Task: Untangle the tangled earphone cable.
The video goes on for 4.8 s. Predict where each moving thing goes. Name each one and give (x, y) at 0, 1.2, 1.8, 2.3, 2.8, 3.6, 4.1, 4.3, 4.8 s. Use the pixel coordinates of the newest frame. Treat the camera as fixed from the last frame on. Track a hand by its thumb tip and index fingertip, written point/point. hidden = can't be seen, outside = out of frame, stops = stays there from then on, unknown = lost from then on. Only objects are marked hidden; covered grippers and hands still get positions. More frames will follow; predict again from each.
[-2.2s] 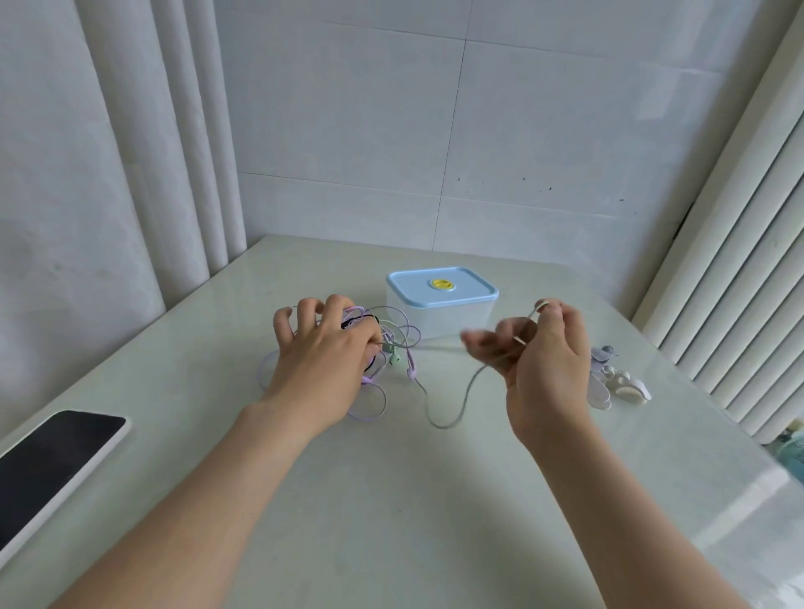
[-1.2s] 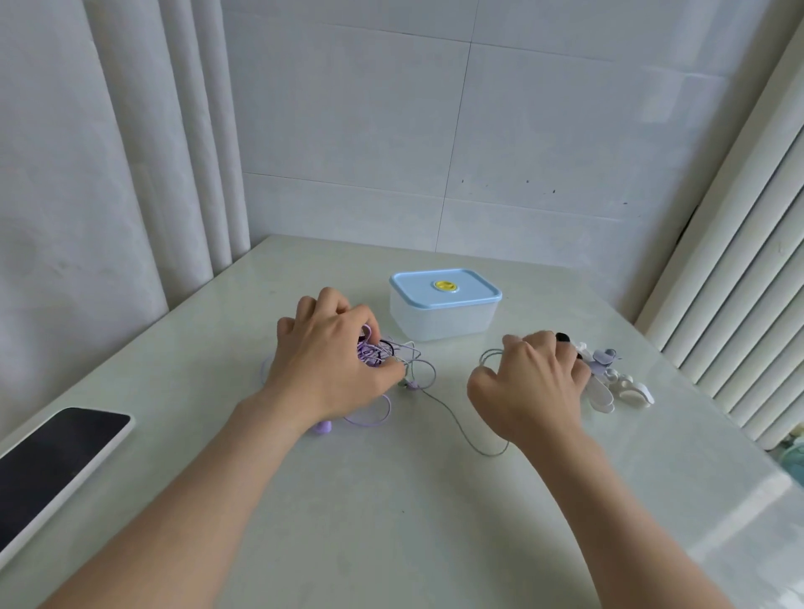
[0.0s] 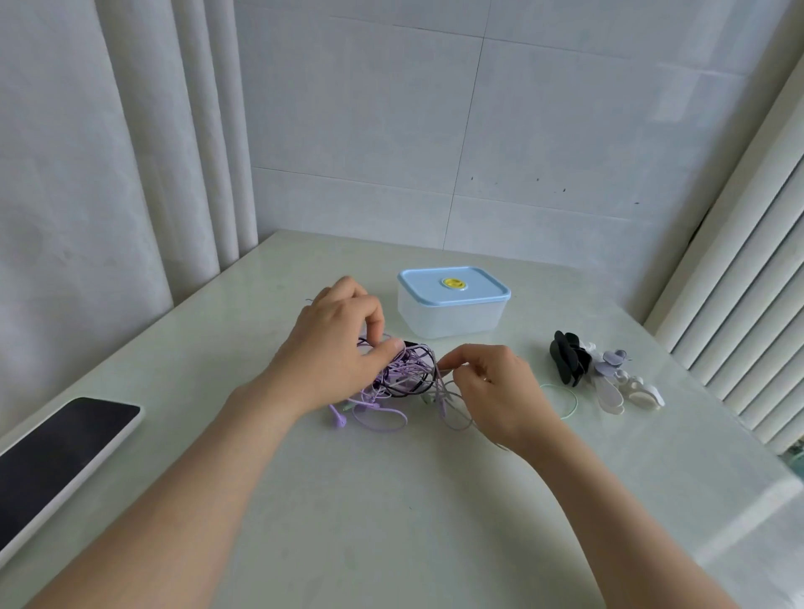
tangled bundle of purple, black and green earphones: (397, 374) (409, 359) (417, 354) (419, 364) (432, 373) (428, 367) (397, 342) (400, 340) (404, 341)
left hand: (402, 346)/(373, 340) (418, 414)/(383, 388) (398, 342)/(396, 343) (419, 319)/(419, 319) (446, 350)/(427, 332) (431, 332)/(435, 331) (373, 298)/(377, 308) (374, 303)/(379, 313) (362, 290)/(361, 302)
right hand: (470, 373)/(437, 377) (456, 348)/(463, 371) (455, 346)/(477, 317) (436, 346)/(428, 334) (448, 333)/(444, 336) (421, 338)/(450, 285) (473, 352)/(457, 350) (473, 340)/(459, 347) (461, 354)/(460, 322)

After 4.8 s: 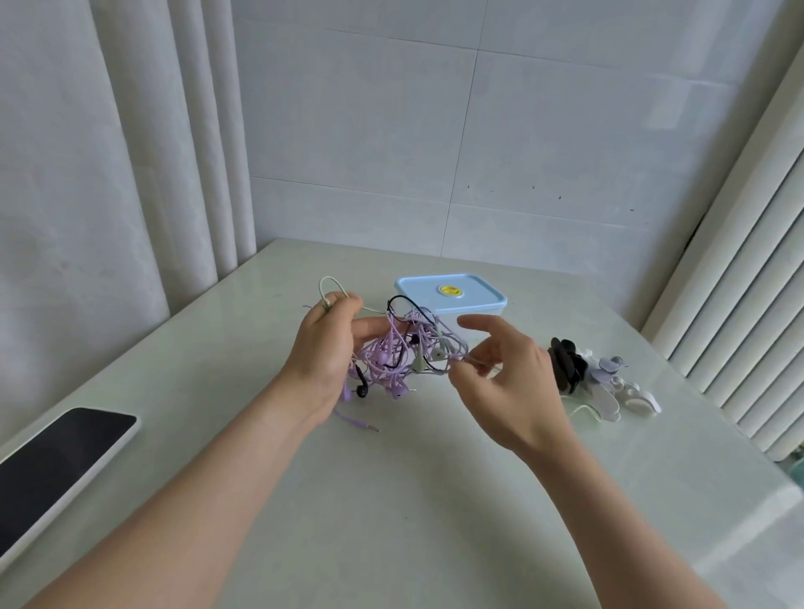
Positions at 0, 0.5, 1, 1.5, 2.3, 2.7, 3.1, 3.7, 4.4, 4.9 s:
tangled bundle of purple, black and green earphones: (400, 349) (421, 379) (422, 376) (428, 377) (437, 373) (435, 371) (429, 374) (430, 367) (413, 370) (436, 373)
left hand: (358, 299)/(357, 310) (427, 328)/(422, 344) (357, 277)/(354, 286) (424, 344)/(424, 347) (455, 377)/(428, 364) (406, 324)/(403, 342) (307, 278)/(319, 300) (401, 318)/(398, 328) (315, 291)/(331, 296) (408, 357)/(398, 331)
right hand: (456, 362)/(455, 330) (423, 360)/(422, 352) (458, 357)/(455, 349) (436, 355)/(437, 346) (468, 352)/(466, 340) (468, 346)/(476, 337) (468, 357)/(475, 341) (470, 350)/(472, 342) (459, 343)/(462, 361) (481, 331)/(478, 340)

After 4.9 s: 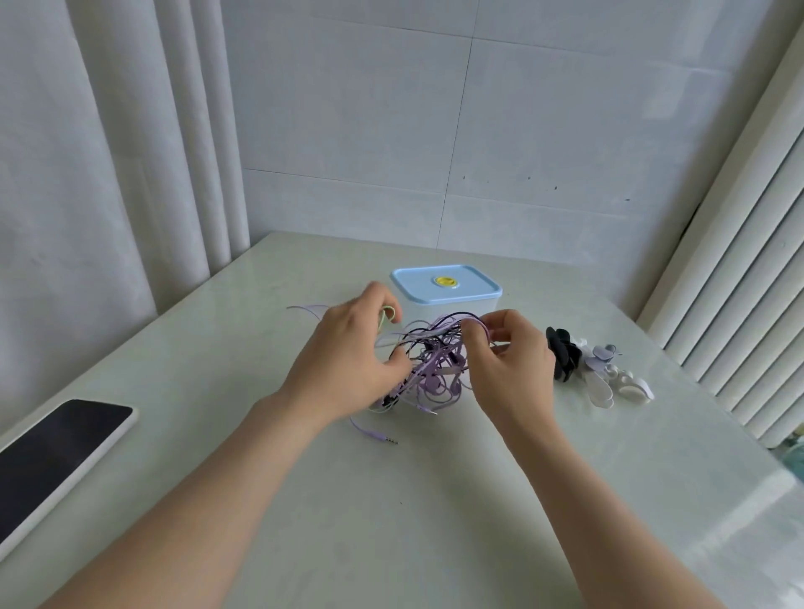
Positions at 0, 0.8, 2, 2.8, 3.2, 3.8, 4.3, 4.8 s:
tangled bundle of purple, black and green earphones: (431, 362) (468, 345) (457, 350) (424, 366) (395, 353) (424, 345) (433, 369) (398, 382)
left hand: (402, 346)/(392, 320) (352, 359)/(359, 356) (401, 331)/(388, 343) (409, 321)/(411, 347) (358, 270)/(373, 295) (344, 273)/(350, 289) (349, 278)/(361, 296) (378, 335)/(371, 319)
right hand: (475, 319)/(472, 329) (529, 302)/(523, 318) (513, 328)/(518, 344) (476, 359)/(477, 337) (503, 342)/(484, 317) (465, 348)/(444, 318) (471, 326)/(465, 327) (472, 354)/(462, 351)

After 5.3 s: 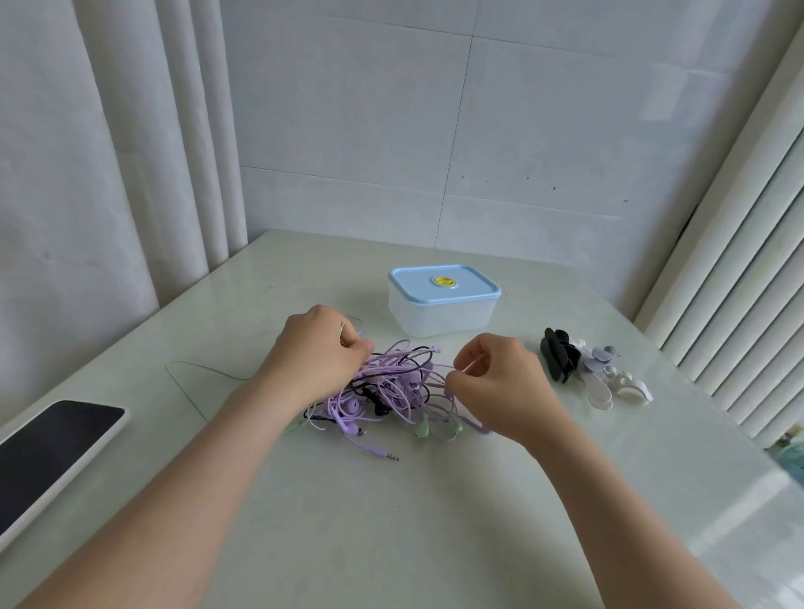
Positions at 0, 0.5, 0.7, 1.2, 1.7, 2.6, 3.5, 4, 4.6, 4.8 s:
tangled bundle of purple, black and green earphones: (387, 389) (398, 399) (397, 395) (421, 354) (406, 361) (415, 379) (414, 367) (408, 353) (418, 366) (417, 367)
left hand: (361, 341)/(341, 365) (417, 357)/(351, 373) (411, 344)/(354, 367) (406, 298)/(380, 316) (406, 306)/(380, 323) (436, 355)/(422, 332) (396, 334)/(390, 338) (375, 307)/(377, 303) (430, 336)/(419, 319) (433, 328)/(422, 330)
right hand: (460, 375)/(455, 372) (445, 411)/(470, 415) (422, 402)/(466, 413) (476, 369)/(478, 383) (443, 345)/(440, 374) (445, 344)/(439, 370) (463, 347)/(451, 359) (457, 352)/(454, 348) (460, 333)/(466, 316) (457, 330)/(464, 317)

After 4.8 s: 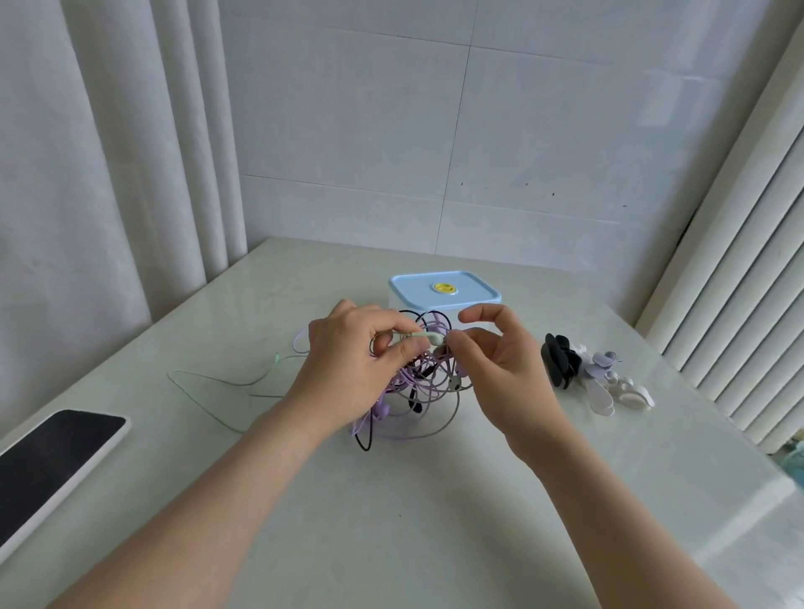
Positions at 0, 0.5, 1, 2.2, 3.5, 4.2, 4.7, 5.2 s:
tangled bundle of purple, black and green earphones: (417, 374) (411, 380) (403, 381) (415, 375) (425, 373) (425, 383) (429, 385) (425, 390)
left hand: (432, 335)/(422, 337) (397, 350)/(430, 355) (344, 358)/(373, 362) (361, 331)/(372, 337) (400, 348)/(430, 326) (366, 317)/(351, 311) (415, 345)/(427, 333) (415, 378)/(413, 366)
right hand: (457, 336)/(463, 324) (473, 339)/(470, 327) (450, 359)/(449, 368) (462, 348)/(455, 355) (399, 389)/(418, 381) (446, 355)/(447, 379) (449, 353)/(441, 370) (471, 333)/(426, 366)

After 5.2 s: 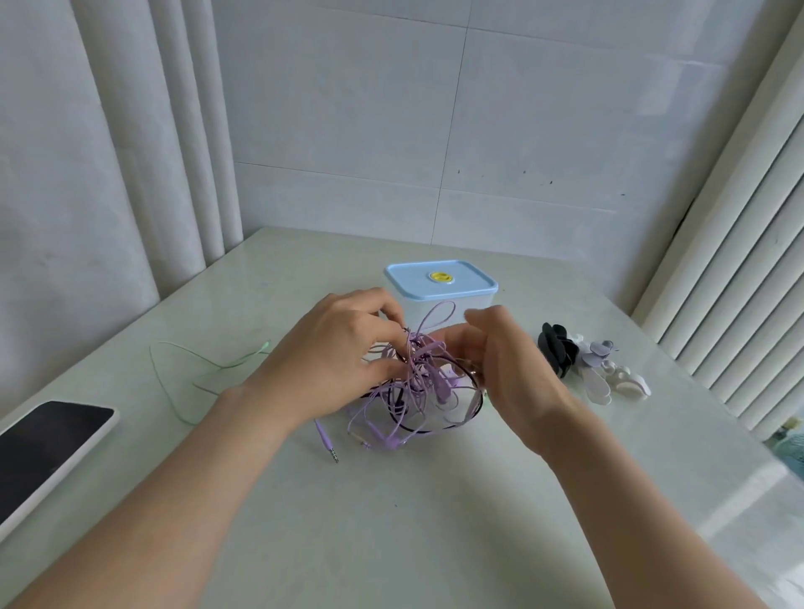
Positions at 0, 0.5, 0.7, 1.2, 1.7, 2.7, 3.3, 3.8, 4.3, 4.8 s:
tangled bundle of purple, black and green earphones: (421, 379) (415, 360) (415, 361) (425, 362) (417, 361) (419, 376) stops
left hand: (410, 367)/(409, 355) (398, 316)/(401, 316) (403, 316)/(403, 318) (402, 345)/(406, 342) (388, 313)/(385, 322) (384, 299)/(391, 308) (401, 329)/(408, 334) (444, 363)/(417, 351) (424, 319)/(421, 329) (414, 314)/(410, 327)
right hand: (468, 321)/(422, 355) (446, 351)/(425, 336) (437, 347)/(424, 338) (446, 341)/(429, 329) (442, 343)/(428, 331) (444, 335)/(452, 361) (446, 339)/(456, 368) (456, 338)/(454, 362) (427, 327)/(431, 345) (446, 351)/(444, 357)

